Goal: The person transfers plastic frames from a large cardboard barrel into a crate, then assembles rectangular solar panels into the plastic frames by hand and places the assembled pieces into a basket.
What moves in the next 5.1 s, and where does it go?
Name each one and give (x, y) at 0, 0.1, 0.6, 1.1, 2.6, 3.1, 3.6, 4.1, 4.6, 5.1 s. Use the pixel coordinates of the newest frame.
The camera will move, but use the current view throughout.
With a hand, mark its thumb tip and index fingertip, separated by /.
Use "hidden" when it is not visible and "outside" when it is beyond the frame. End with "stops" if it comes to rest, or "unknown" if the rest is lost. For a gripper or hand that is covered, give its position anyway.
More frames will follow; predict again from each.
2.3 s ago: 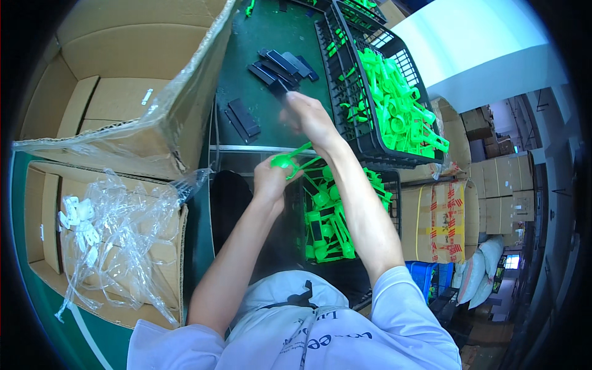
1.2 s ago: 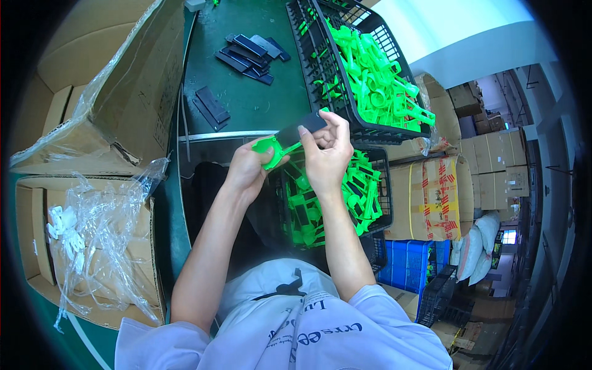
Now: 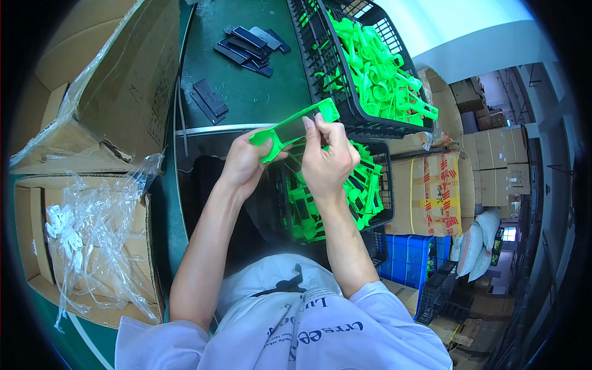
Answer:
green plastic frame: (294, 129) (294, 128) (291, 137) (301, 151) (269, 104) (266, 113) (270, 116) (283, 125) (292, 120) (288, 122)
dark rectangular solar panel: (294, 129) (293, 129) (293, 137) (302, 152) (276, 99) (208, 88) (207, 87) (217, 93) stops
dark rectangular solar panel: (211, 97) (211, 97) (211, 97) (211, 97) (211, 97) (211, 97) (247, 95) (292, 96) (297, 119) (294, 123)
left hand: (273, 138)/(281, 130) (272, 137)/(281, 129) (268, 143)/(274, 138) (292, 154)/(287, 155) (260, 123)/(271, 120) (259, 130)/(269, 129) (260, 131)/(270, 129) (266, 131)/(272, 124) (271, 133)/(279, 126) (266, 134)/(273, 126)
right hand: (309, 120)/(317, 128) (308, 118)/(316, 125) (315, 128)/(323, 129) (326, 150)/(337, 146) (277, 103)/(281, 100) (205, 102)/(221, 87) (210, 101)/(223, 88) (285, 98)/(303, 74) (310, 111)/(319, 106) unknown

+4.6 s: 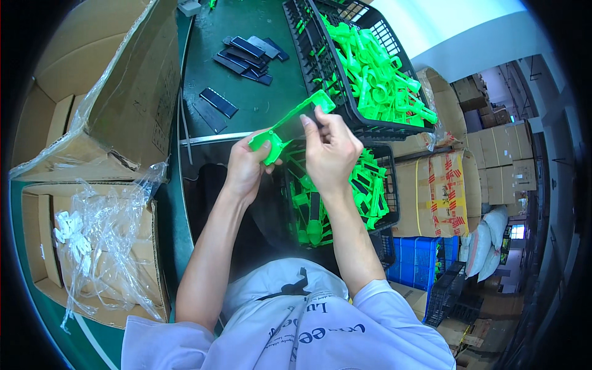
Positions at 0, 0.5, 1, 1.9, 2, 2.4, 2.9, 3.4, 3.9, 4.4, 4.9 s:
green plastic frame: (291, 127) (287, 128) (290, 134) (287, 130) (286, 132) (292, 146) (296, 159) (300, 157) (333, 168) hidden hidden
dark rectangular solar panel: (294, 126) (292, 130) (290, 134) (286, 131) (288, 131) (293, 146) (299, 159) (303, 157) (335, 167) hidden hidden
left hand: (271, 140)/(279, 132) (267, 140)/(273, 133) (271, 143)/(280, 135) (267, 143)/(276, 136) (267, 143)/(274, 137) (265, 148)/(272, 145) (287, 159)/(281, 157) (288, 159)/(282, 158) (305, 188)/(296, 155) (294, 161)/(285, 145) (250, 123)/(274, 113)

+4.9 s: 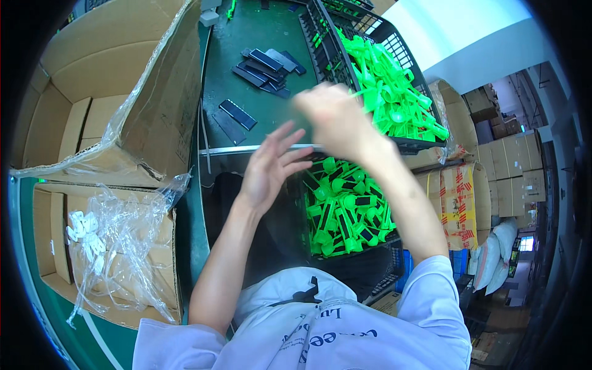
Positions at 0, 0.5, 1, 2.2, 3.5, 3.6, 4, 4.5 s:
dark rectangular solar panel: (238, 115) (235, 106) (231, 93) (309, 140) (324, 172) (323, 173) (336, 177) hidden
green plastic frame: (356, 94) (284, 138) (283, 138) (305, 142) (322, 172) (320, 172) (333, 176) hidden
left hand: (273, 136)/(296, 127) (258, 135)/(271, 136) (258, 137)/(270, 136) (286, 151)/(292, 144) (311, 169)/(306, 171) (310, 170)/(304, 172) (320, 178)/(320, 174) (319, 201)/(314, 173)
right hand: (318, 118)/(308, 105) (238, 109)/(239, 100) (237, 101)/(238, 89) (315, 139)/(325, 133) (343, 172)/(358, 176) (342, 173)/(356, 176) (355, 163)/(357, 165) (382, 105)/(390, 108)

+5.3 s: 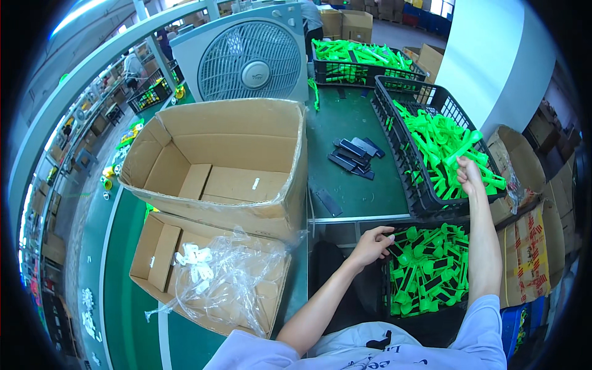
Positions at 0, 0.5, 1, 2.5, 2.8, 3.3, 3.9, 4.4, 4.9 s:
dark rectangular solar panel: (328, 202) (327, 197) (326, 193) (394, 222) (402, 234) (423, 245) hidden hidden hidden
green plastic frame: (463, 150) (385, 206) (381, 214) (391, 223) (399, 234) (418, 249) hidden hidden hidden
green plastic frame: hidden hidden hidden hidden hidden hidden (487, 177) (378, 203) (375, 212)
left hand: (394, 237)/(393, 229) (361, 209)/(373, 210) (369, 225)/(374, 220) (373, 225)/(377, 224) (389, 237)/(386, 237) (393, 267)/(400, 240) (397, 247)/(395, 236) (353, 212)/(361, 208) (364, 222)/(365, 217)
right hand: (459, 157)/(459, 161) (407, 209)/(409, 205) (324, 204)/(331, 186) (409, 215)/(419, 210) (415, 235)/(429, 233) (426, 213)/(429, 223) (467, 171)/(470, 171) (365, 218)/(371, 212) (356, 148)/(359, 149)

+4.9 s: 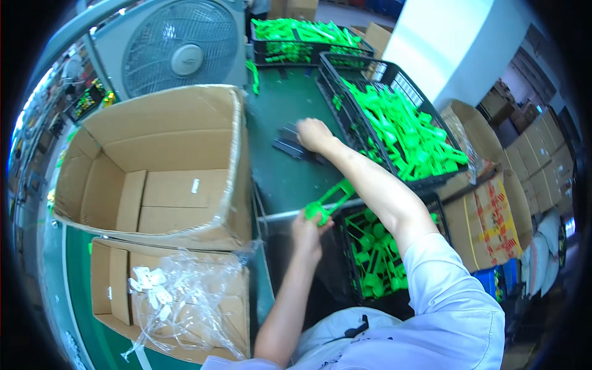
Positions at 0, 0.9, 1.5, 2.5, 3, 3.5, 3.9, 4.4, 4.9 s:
green plastic frame: (330, 201) (340, 206) (342, 204) (343, 207) (342, 207) (344, 206) (342, 205) (342, 205) (337, 202)
dark rectangular solar panel: hidden hidden hidden hidden hidden hidden hidden (329, 154) (328, 136)
left hand: (319, 213)/(319, 207) (326, 215)/(328, 211) (326, 215)/(328, 210) (328, 215)/(330, 209) (329, 214)/(331, 209) (330, 214)/(331, 206) (328, 214)/(329, 208) stops
right hand: (302, 132)/(304, 133) (307, 141)/(311, 139) (313, 139)/(320, 136) (314, 152)/(318, 148) (321, 148)/(321, 144) (326, 146)/(334, 143) (330, 152)/(338, 144) (330, 152)/(339, 153) (331, 137)/(340, 138)

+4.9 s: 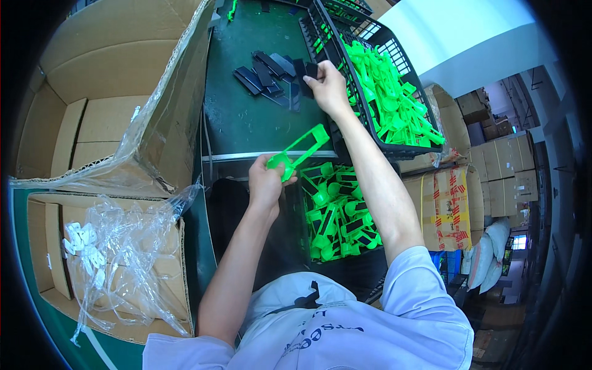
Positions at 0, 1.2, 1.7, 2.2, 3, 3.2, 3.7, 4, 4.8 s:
green plastic frame: (298, 151) (285, 137) (310, 150) (314, 155) (322, 175) (322, 175) (327, 179) hidden hidden
dark rectangular solar panel: (311, 78) (303, 119) (319, 148) (316, 154) (325, 174) (325, 175) (329, 178) hidden hidden
dark rectangular solar panel: (301, 76) (274, 109) stops
left hand: (283, 163)/(284, 156) (274, 152)/(277, 143) (291, 161)/(297, 150) (293, 167)/(296, 156) (312, 179)/(305, 178) (311, 179)/(302, 180) (316, 182)/(310, 182) (329, 222)/(323, 178) (282, 148)/(286, 136)
right hand: (303, 78)/(313, 80) (304, 114)/(317, 98) (333, 138)/(343, 132) (332, 145)/(339, 144) (344, 175)/(361, 174) (342, 176)/(361, 175) (348, 171)/(351, 168) (406, 111)/(402, 130) (322, 144)/(323, 145)

